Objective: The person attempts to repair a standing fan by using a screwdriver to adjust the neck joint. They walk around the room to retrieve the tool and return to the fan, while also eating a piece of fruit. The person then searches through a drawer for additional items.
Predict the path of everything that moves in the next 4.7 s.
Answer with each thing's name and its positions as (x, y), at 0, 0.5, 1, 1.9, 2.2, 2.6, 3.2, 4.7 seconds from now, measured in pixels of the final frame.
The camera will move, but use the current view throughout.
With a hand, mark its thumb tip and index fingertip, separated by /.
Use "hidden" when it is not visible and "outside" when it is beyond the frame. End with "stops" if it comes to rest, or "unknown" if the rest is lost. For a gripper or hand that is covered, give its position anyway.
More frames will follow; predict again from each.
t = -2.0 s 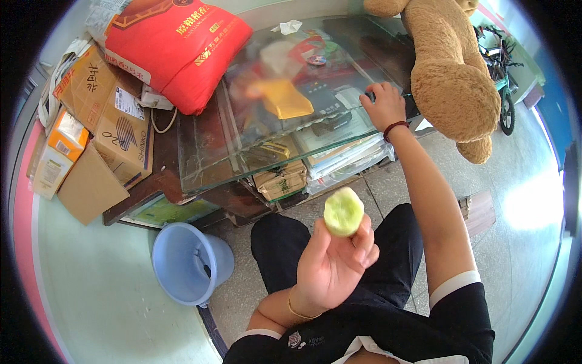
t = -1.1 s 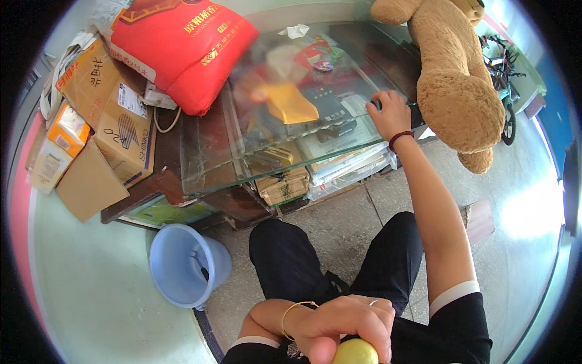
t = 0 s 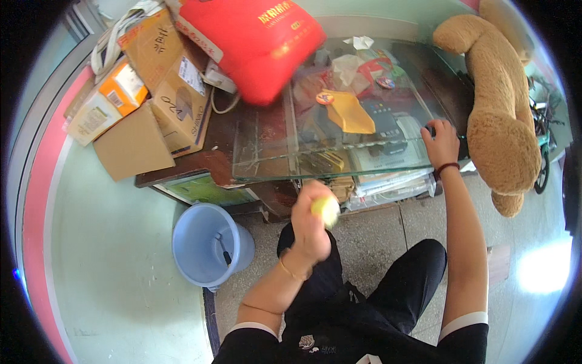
peeled cucumber piece: (326, 211) (291, 141) (294, 144) (295, 144) (293, 144) (289, 142) (298, 143) (301, 140)
round orange cartoon disc: (325, 98) (325, 98) (325, 98) (372, 119) (379, 127) stops
round purple-gray patterned disc: (386, 83) (386, 83) (386, 83) (386, 83) (385, 83) (385, 91) (390, 84) (411, 162)
left hand: (313, 210)/(332, 200) (291, 143)/(292, 137) (303, 144)/(292, 140) (298, 145)/(290, 141) (297, 145)/(289, 140) (298, 141)/(286, 138) (306, 142)/(294, 139) (310, 140)/(296, 137)
right hand: (426, 131)/(432, 127) (426, 133)/(428, 124) (326, 102)/(330, 91) (362, 98)/(362, 102) (385, 86)/(390, 73) (383, 100)/(382, 89) (383, 86)/(390, 85) (411, 172)/(405, 163)

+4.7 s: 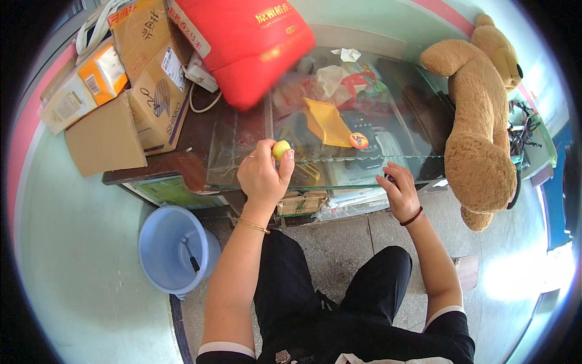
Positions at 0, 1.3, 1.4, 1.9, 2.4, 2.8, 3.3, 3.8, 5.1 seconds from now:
peeled cucumber piece: (281, 149) (283, 149) (283, 150) (280, 149) (280, 150) (277, 150) (274, 149) (270, 284) (275, 256)
round orange cartoon disc: (358, 140) (358, 140) (358, 140) (358, 140) (352, 146) (329, 178) (317, 175) (307, 171) (169, 233)
round purple-gray patterned disc: (389, 178) (402, 166) (400, 166) hidden hidden hidden hidden hidden hidden
left hand: (290, 150)/(276, 145) (291, 150)/(277, 147) (290, 149)/(277, 146) (290, 149)/(275, 146) (289, 150)/(275, 147) (287, 150)/(274, 144) (282, 152)/(269, 146) (276, 287)/(268, 281) (281, 260)/(272, 255)
right hand: (387, 187)/(382, 179) (419, 143)/(412, 154) (407, 140)/(404, 153) (368, 139)/(371, 133) (351, 152)/(359, 148) (339, 188)/(342, 179) (344, 145)/(340, 144) (319, 180)/(312, 173) (215, 240)/(194, 220)

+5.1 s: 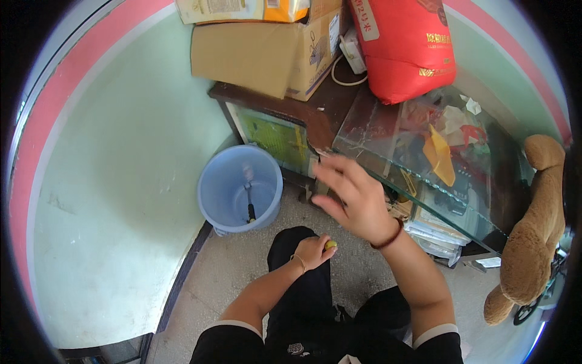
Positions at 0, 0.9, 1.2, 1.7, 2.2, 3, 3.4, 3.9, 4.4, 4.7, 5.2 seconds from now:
peeled cucumber piece: (330, 245) hidden hidden (412, 169) (389, 161) (465, 308) (475, 354) hidden hidden hidden hidden
round orange cartoon disc: (247, 171) (251, 199) (251, 199) hidden hidden hidden hidden hidden hidden hidden hidden
left hand: (333, 251)/(327, 242) (316, 247)/(317, 241) (334, 241)/(338, 233) (411, 170)/(408, 161) (395, 155)/(388, 150) (405, 173)/(388, 167) (476, 355)/(472, 352) (518, 319)/(506, 318) unknown
right hand: (321, 198)/(321, 169) (431, 183)/(438, 190) (430, 178)/(437, 184) (392, 286)/(401, 284) (387, 335)/(394, 338) outside outside unknown

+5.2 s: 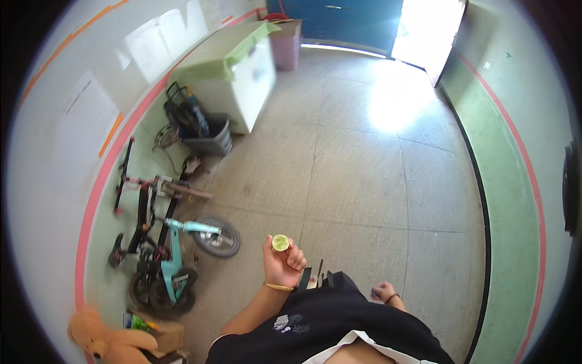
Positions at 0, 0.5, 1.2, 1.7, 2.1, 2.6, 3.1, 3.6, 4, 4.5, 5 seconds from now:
peeled cucumber piece: (280, 243) (283, 84) (292, 30) (306, 20) (331, 17) (358, 26) (377, 49) (427, 94) (427, 168) (437, 323) outside
round purple-gray patterned disc: (376, 294) (381, 182) (364, 85) (350, 43) (347, 86) (303, 106) (352, 95) (380, 117) (389, 189) hidden hidden
left hand: (266, 235)/(288, 245) (277, 83)/(293, 84) (288, 30)/(296, 30) (303, 20)/(309, 20) (331, 17)/(333, 18) (361, 26)/(357, 27) (381, 48)/(377, 50) (431, 96)/(425, 97) (437, 178)/(423, 169) (440, 332)/(429, 322) outside
right hand: (371, 288)/(374, 286) (381, 183)/(380, 184) (365, 113)/(370, 119) (349, 42)/(350, 45) (347, 84)/(349, 86) (308, 108)/(308, 111) (351, 95)/(356, 98) (380, 126)/(387, 124) (384, 206)/(393, 200) (417, 343)/(427, 328) outside

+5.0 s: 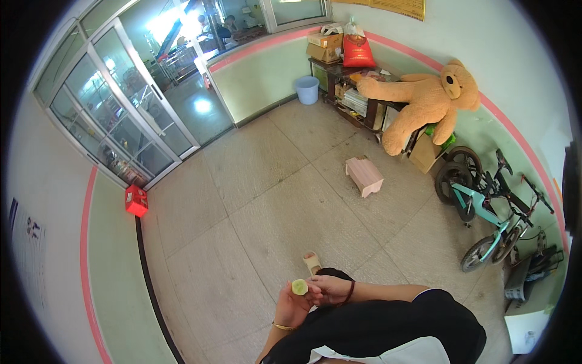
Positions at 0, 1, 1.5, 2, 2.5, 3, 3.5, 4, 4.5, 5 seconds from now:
peeled cucumber piece: (299, 288) (194, 112) (179, 65) hidden hidden hidden (158, 64) (157, 73) (154, 79) (154, 79)
round purple-gray patterned disc: hidden (237, 106) (212, 89) (194, 85) (199, 93) (198, 83) (193, 82) (178, 76) hidden hidden
left hand: (285, 280)/(310, 285) (183, 105)/(189, 103) (168, 60)/(177, 58) (160, 58)/(167, 54) (159, 57)/(164, 55) (161, 54)/(165, 53) (154, 62)/(157, 61) (153, 70)/(156, 70) (151, 77)/(153, 76) (148, 83)/(150, 83)
right hand: (307, 281)/(308, 287) (235, 104)/(236, 104) (212, 87)/(211, 88) (193, 84)/(193, 85) (197, 94)/(198, 95) (196, 83)/(197, 84) (192, 82)/(192, 83) (176, 76)/(177, 76) (152, 74)/(152, 74) (152, 77)/(152, 77)

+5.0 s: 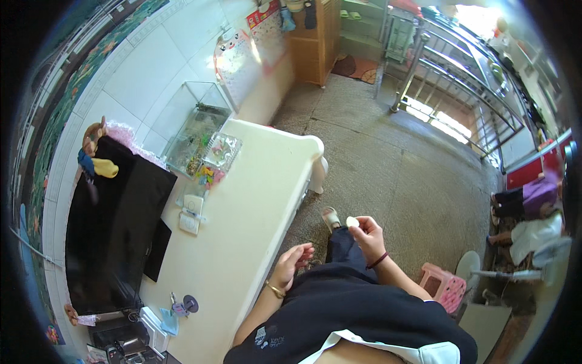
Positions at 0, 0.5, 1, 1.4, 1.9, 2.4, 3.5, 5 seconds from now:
peeled cucumber piece: (352, 222) (274, 110) (268, 116) hidden hidden hidden hidden hidden
white desk drawer: (232, 330) (232, 330) (232, 330) (232, 330) (232, 330) hidden (254, 350) outside
left hand: (301, 248)/(312, 247) (296, 253)/(304, 252) (304, 266)/(311, 264) (330, 310)/(335, 303) (341, 338)/(345, 333) (312, 358)/(318, 356) outside outside
right hand: (350, 226)/(353, 220) (282, 111)/(287, 101) (320, 201)/(318, 200) (342, 244)/(346, 235) (318, 296)/(313, 289) (267, 336)/(253, 332) (274, 363)/(263, 351) outside

